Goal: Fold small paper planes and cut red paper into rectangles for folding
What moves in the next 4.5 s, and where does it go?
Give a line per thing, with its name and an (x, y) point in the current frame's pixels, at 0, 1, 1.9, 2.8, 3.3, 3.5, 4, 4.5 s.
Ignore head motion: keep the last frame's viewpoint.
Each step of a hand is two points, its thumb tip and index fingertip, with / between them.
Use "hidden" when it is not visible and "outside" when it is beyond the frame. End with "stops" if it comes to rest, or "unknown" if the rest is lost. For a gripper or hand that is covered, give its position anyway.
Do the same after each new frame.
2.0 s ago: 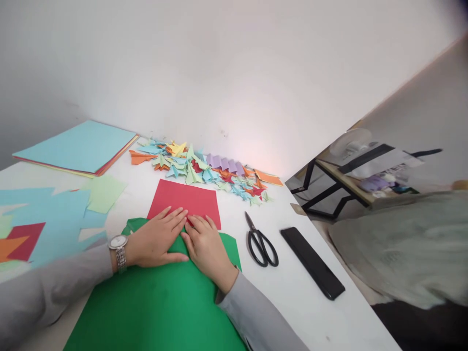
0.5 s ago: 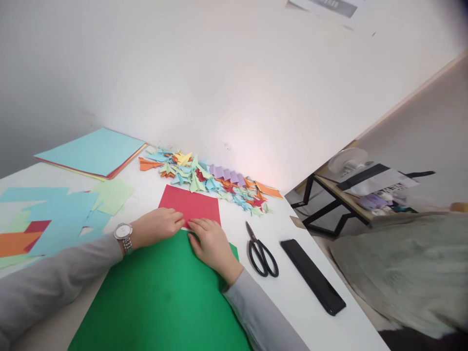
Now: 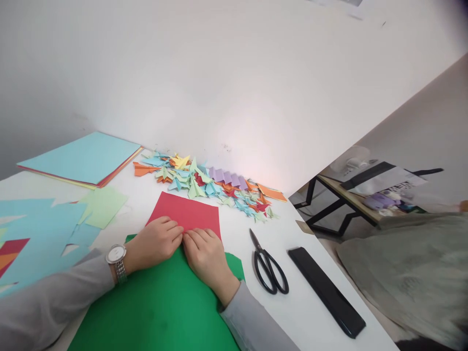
red paper sheet: (184, 216) (181, 216) (206, 209) (185, 225) (173, 215) (174, 216) (164, 203) (166, 202)
left hand: (181, 237)/(180, 242) (174, 234)/(180, 237) (151, 204)/(156, 206) (175, 210)/(184, 206) (166, 202)/(171, 196) (166, 203)/(171, 196) (155, 194)/(160, 189) (154, 194)/(160, 190)
right hand: (185, 238)/(181, 238) (197, 238)/(190, 232) (231, 227)/(220, 221) (216, 223)/(209, 230) (205, 227)/(202, 234) (206, 226)/(203, 235) (224, 220)/(221, 236) (268, 260)/(270, 248)

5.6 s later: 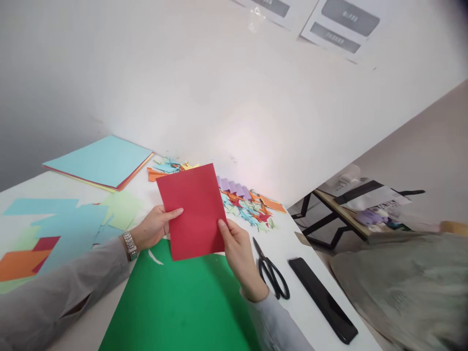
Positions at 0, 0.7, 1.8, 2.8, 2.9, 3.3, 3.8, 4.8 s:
red paper sheet: (192, 212) (185, 231) (197, 236) (188, 238) (190, 238) (213, 242) (221, 209) (193, 218)
left hand: (186, 209)/(189, 206) (216, 255)/(212, 250) (213, 260)/(204, 261) (196, 264)/(185, 264) (196, 264)/(185, 265) (157, 241)/(151, 248) (201, 210)/(208, 204) (189, 206)/(194, 203)
right hand: (220, 218)/(210, 225) (227, 251)/(220, 241) (211, 256)/(204, 241) (206, 267)/(202, 252) (207, 266)/(201, 253) (239, 269)/(227, 259) (246, 227)/(235, 234) (222, 237)/(216, 242)

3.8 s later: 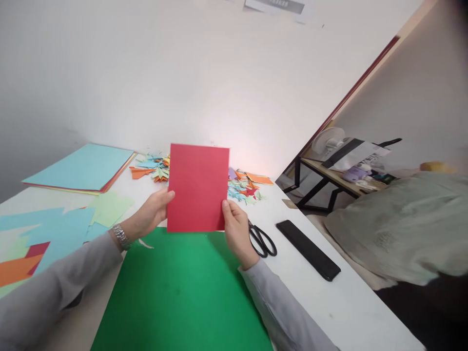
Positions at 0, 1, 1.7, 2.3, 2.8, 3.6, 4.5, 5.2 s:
red paper sheet: (198, 189) (179, 204) (175, 196) (176, 196) (172, 196) (171, 195) (179, 196) (176, 194)
black-handled scissors: (258, 237) (258, 237) (252, 224) (243, 226) (214, 215) (219, 222) (224, 217) (221, 220)
left hand: (177, 192)/(187, 188) (173, 194)/(179, 191) (164, 189)/(170, 186) (165, 190)/(171, 185) (162, 190)/(169, 187) (163, 192)/(167, 186) (170, 193)/(175, 188) (169, 191)/(171, 185)
right hand: (224, 200)/(217, 210) (207, 215)/(205, 222) (251, 223)/(250, 216) (245, 228)/(244, 220) (215, 214)/(206, 206) (213, 211)/(207, 217) (232, 202)/(210, 203) (225, 205)/(202, 210)

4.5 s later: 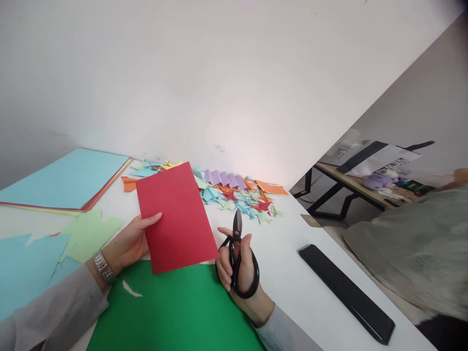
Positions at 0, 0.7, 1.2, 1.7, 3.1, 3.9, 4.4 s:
red paper sheet: (176, 218) (173, 214) (171, 212) (171, 211) (162, 207) (166, 211) (170, 215)
black-handled scissors: (237, 256) (232, 262) (225, 261) (222, 263) (217, 269) (219, 269) (223, 269)
left hand: (165, 215)/(172, 206) (164, 212)/(168, 203) (165, 211)/(165, 201) (166, 212)/(166, 207) (158, 209)/(155, 197) (163, 212)/(160, 200) (164, 214)/(162, 205)
right hand: (247, 232)/(216, 229) (238, 238)/(205, 239) (224, 240)/(209, 234) (228, 237)/(201, 262) (231, 242)/(198, 249) (229, 241)/(203, 250) (232, 236)/(204, 222)

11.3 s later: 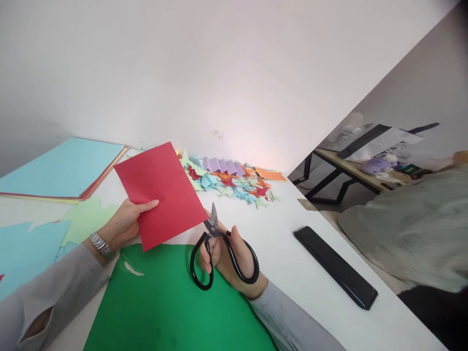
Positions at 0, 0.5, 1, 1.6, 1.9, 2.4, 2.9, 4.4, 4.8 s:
red paper sheet: (161, 195) (161, 195) (167, 200) (169, 202) (165, 198) (163, 197) (164, 198) (160, 194) (165, 199)
right hand: (232, 221)/(197, 212) (233, 222)/(197, 212) (232, 221)/(199, 213) (230, 220)/(199, 210) (231, 221)/(198, 211) (231, 223)/(196, 215) (234, 222)/(194, 214) (236, 221)/(195, 212) (234, 225)/(191, 220)

